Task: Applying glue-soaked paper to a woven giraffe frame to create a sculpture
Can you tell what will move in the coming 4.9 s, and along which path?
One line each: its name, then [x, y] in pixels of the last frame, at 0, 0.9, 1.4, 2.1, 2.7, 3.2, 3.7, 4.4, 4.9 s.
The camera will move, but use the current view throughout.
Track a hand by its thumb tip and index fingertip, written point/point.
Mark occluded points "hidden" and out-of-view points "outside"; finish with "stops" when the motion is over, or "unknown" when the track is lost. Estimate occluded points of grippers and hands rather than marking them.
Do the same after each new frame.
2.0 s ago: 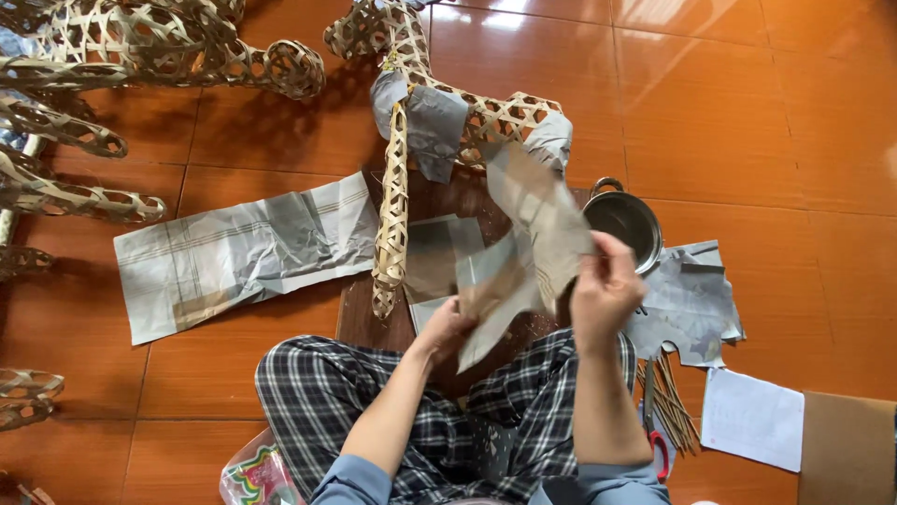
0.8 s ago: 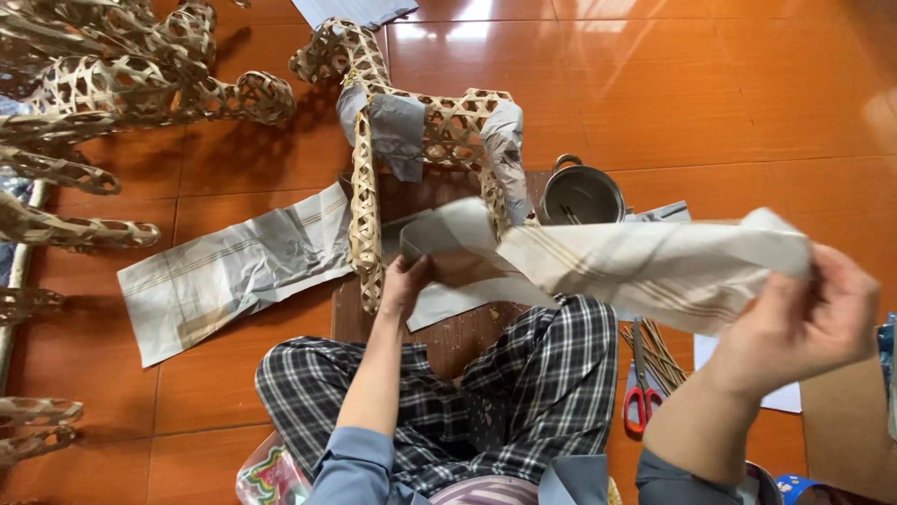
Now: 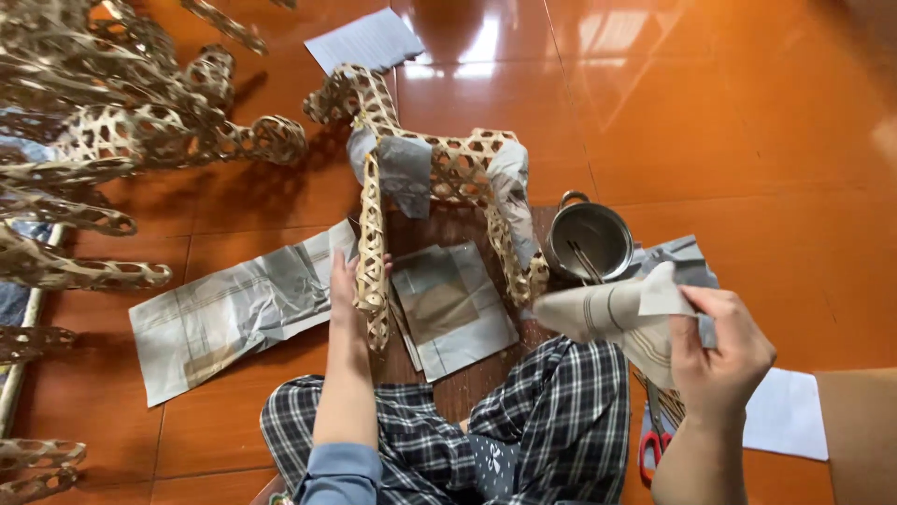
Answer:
woven bamboo giraffe frame: [413, 166] [387, 199] [371, 230] [370, 207] [370, 207] [370, 207] [370, 207] [374, 223] [375, 222]
grey paper sheet with thin stripes: [624, 320] [550, 427] [453, 363] [384, 301] [383, 276] [378, 280] [374, 286] [369, 289] [366, 274]
left hand: [341, 248]/[368, 251] [458, 348]/[433, 319] [357, 350]/[359, 322] [334, 268]/[316, 239] [354, 242]/[346, 226] [357, 246]/[350, 221] [357, 244]/[353, 221] [334, 255]/[323, 236] [356, 261]/[336, 249]
right hand: [679, 301]/[680, 295] [628, 409]/[606, 399] [455, 271]/[436, 268] [355, 230]/[367, 228] [364, 218]/[354, 206] [349, 214]/[350, 203] [349, 232]/[344, 214] [353, 282]/[351, 259] [368, 267]/[360, 258]

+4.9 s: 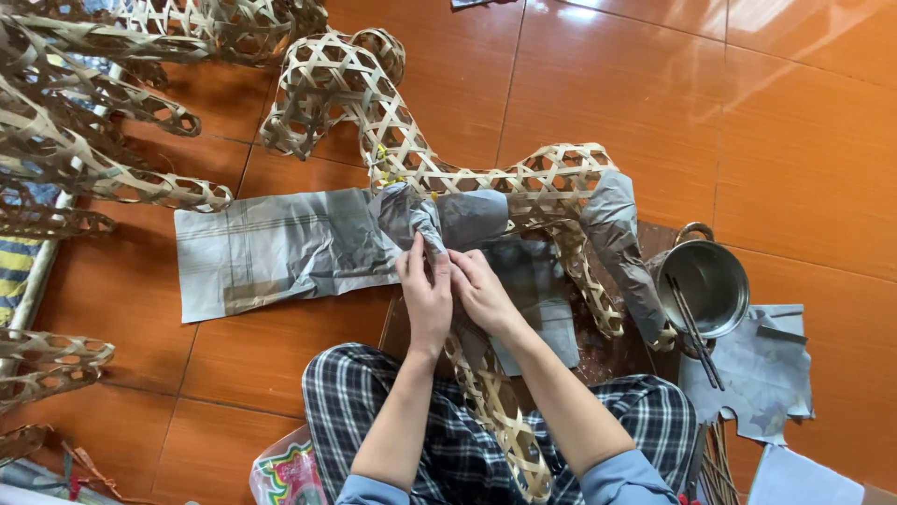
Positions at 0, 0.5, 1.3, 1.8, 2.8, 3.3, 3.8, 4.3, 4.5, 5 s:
woven bamboo giraffe frame: [465, 208] [467, 202] [465, 200] [464, 206] [461, 200] [449, 212] [446, 205] [454, 204] [456, 204] [451, 186]
grey paper sheet with thin stripes: [446, 274] [453, 278] [455, 279] [456, 277] [454, 276] [439, 291] [436, 276] [442, 274] [445, 272] [448, 263]
left hand: [440, 258]/[419, 234] [453, 260]/[419, 235] [456, 263]/[419, 238] [457, 262]/[419, 240] [459, 291]/[441, 268] [425, 322]/[458, 321] [455, 255]/[456, 262] [413, 230]/[408, 207] [418, 209]/[411, 185] [416, 340]/[457, 322]
right hand: [451, 267]/[441, 250] [468, 254]/[471, 211] [455, 227]/[452, 188] [537, 211]/[526, 195] [463, 293]/[451, 271] [437, 342]/[438, 311] [463, 330]/[451, 316] [467, 331]/[455, 313] [465, 335]/[457, 314] [499, 319]/[484, 300]

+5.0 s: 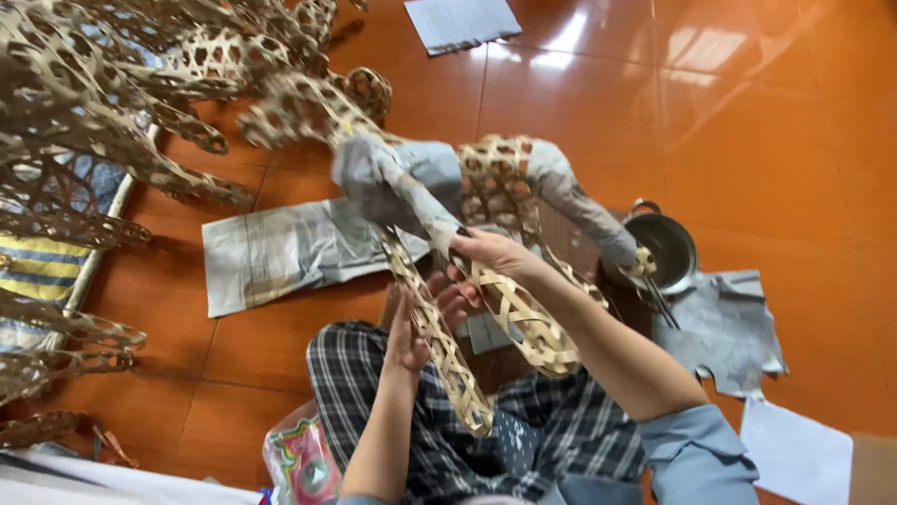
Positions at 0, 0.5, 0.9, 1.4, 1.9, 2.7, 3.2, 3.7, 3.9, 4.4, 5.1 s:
woven bamboo giraffe frame: [428, 175] [398, 101] [398, 164] stops
grey paper sheet with brown patch: [484, 325] [484, 325] [484, 325] [545, 241] [574, 233] [582, 243] [507, 241] [502, 246] [509, 257] [512, 257] [545, 246]
pair of glue sticks: [655, 297] [655, 297] [655, 297] [655, 297] [655, 297] [652, 271] [496, 279] [489, 325] [501, 309] [531, 273] [637, 270]
left hand: [402, 287]/[436, 275] [450, 238]/[428, 197] [445, 210]/[444, 212] [473, 305]/[466, 298] [475, 298]/[477, 287] [477, 303]/[469, 294] [475, 307]/[471, 302] [469, 299]/[466, 302] [467, 301]/[461, 303] [466, 304]/[465, 308] [472, 295]/[468, 295]
right hand: [459, 238]/[449, 233] [529, 292]/[528, 270] [491, 324]/[493, 289] [490, 306]/[485, 295] [559, 276]/[555, 264] [651, 301]/[644, 295] [531, 325]/[514, 299] [506, 382]/[506, 355] [539, 391]/[539, 374] [538, 323]/[542, 300] [649, 298]/[646, 298]

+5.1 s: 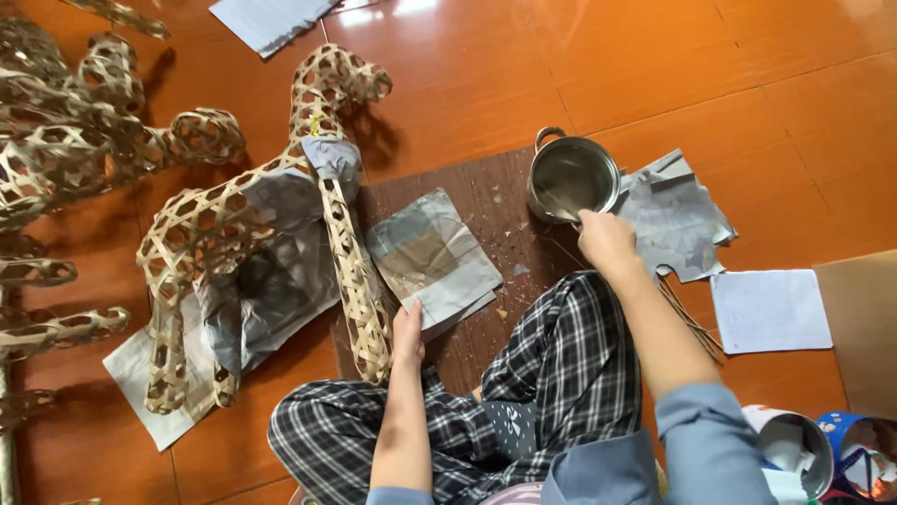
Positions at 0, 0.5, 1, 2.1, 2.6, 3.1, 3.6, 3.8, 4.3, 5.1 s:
woven bamboo giraffe frame: [278, 194] [278, 194] [278, 194] [278, 194] [278, 194] [302, 229] [316, 230] [314, 234] [322, 233] [316, 228]
grey paper sheet with brown patch: [433, 258] [433, 252] [436, 253] [442, 255] [446, 272] [511, 311] [491, 292] [476, 262] [405, 241] [412, 272]
pair of glue sticks: [561, 208] [512, 242] [458, 281] [569, 209] [545, 187] stops
left hand: [418, 294]/[415, 294] [422, 300]/[420, 298] [420, 302]/[420, 301] [426, 297]/[430, 298] [405, 292]/[416, 304] [397, 302]/[396, 293] [313, 207]/[288, 211] [318, 209]/[295, 213] [319, 201]/[313, 201] [402, 343]/[394, 310]
right hand: [585, 224]/[583, 224] [517, 320]/[507, 299] [507, 329]/[486, 302] [606, 223]/[576, 216] [449, 280]/[435, 281] [530, 288]/[517, 283] [524, 269]/[514, 253] [507, 237]/[497, 238] [447, 173]/[454, 210] [415, 203]/[402, 200]

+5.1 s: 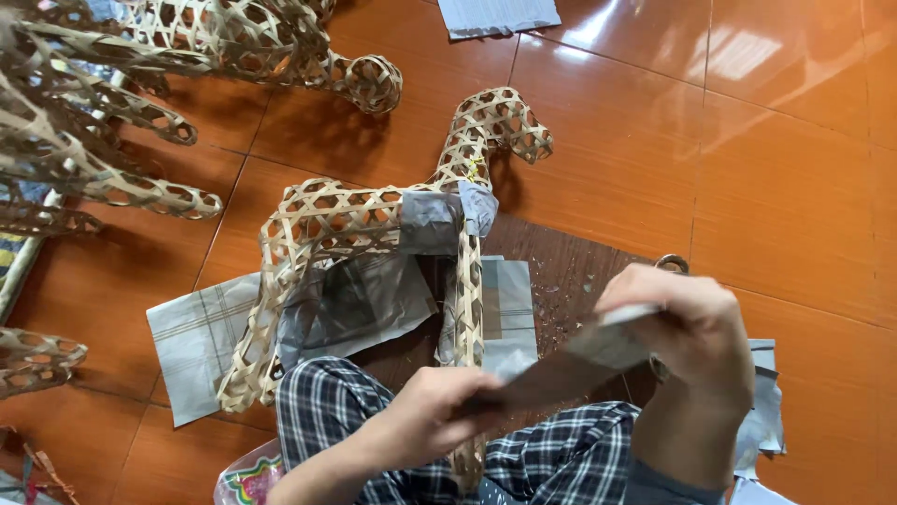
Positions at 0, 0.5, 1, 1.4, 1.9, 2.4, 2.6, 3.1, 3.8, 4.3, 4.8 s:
woven bamboo giraffe frame: [421, 220] [421, 220] [421, 220] [421, 220] [421, 220] [421, 220] [410, 211] [419, 202] [410, 205] stops
grey paper sheet with brown patch: [561, 372] [450, 293] [446, 283] [445, 285] [446, 289] [439, 286] [437, 283] [441, 304] [449, 295] [443, 305] [450, 286]
left hand: [504, 425]/[513, 389] [400, 270]/[401, 277] [398, 271]/[395, 277] [400, 272]/[396, 278] [399, 276]/[398, 280] [406, 273]/[404, 276] [411, 273]/[408, 276] [450, 197]/[448, 188] [459, 196]/[454, 187] [456, 229]/[450, 206] [470, 230]/[452, 192]
right hand: [611, 316]/[595, 302] [476, 193]/[482, 201] [460, 183]/[478, 188] [437, 173]/[449, 141] [464, 189]/[467, 171] [441, 225]/[463, 192] [436, 221]/[472, 193] [436, 215]/[442, 201] [430, 246]/[432, 226] [426, 268]/[448, 236] [488, 324]/[498, 324]

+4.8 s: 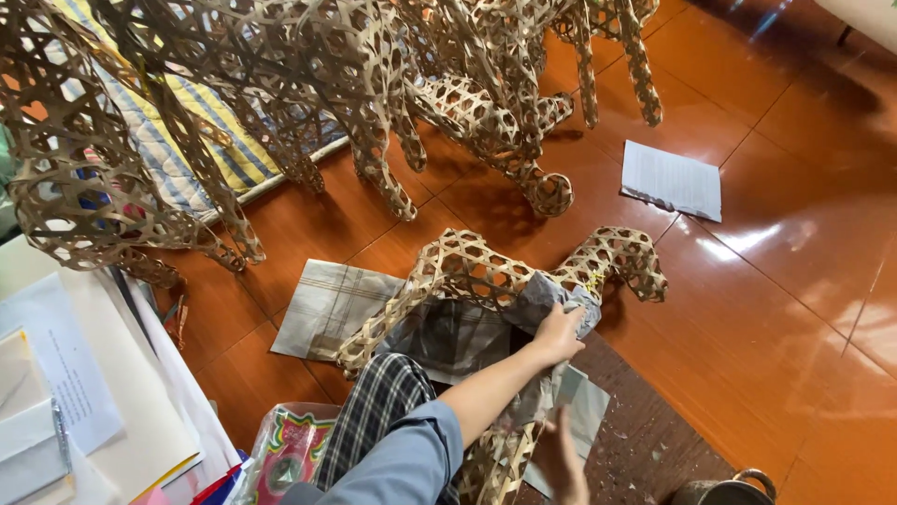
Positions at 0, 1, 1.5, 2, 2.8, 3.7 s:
woven bamboo giraffe frame: [533, 299] [536, 292] [543, 293] [543, 305] [541, 299] [580, 300]
grey paper sheet with brown patch: [540, 386] [550, 380] [561, 377] [571, 359] [555, 365] [616, 360]
left hand: [583, 349]/[582, 311] [585, 346]/[589, 309] [584, 347]/[563, 325] [549, 375]/[539, 373] [578, 357]/[573, 354] [410, 317]/[419, 306]
right hand: [548, 444]/[561, 449] [574, 405]/[562, 379] [586, 383]/[570, 365] [534, 364]/[546, 362] [539, 421]/[529, 407] [576, 448]/[580, 423]

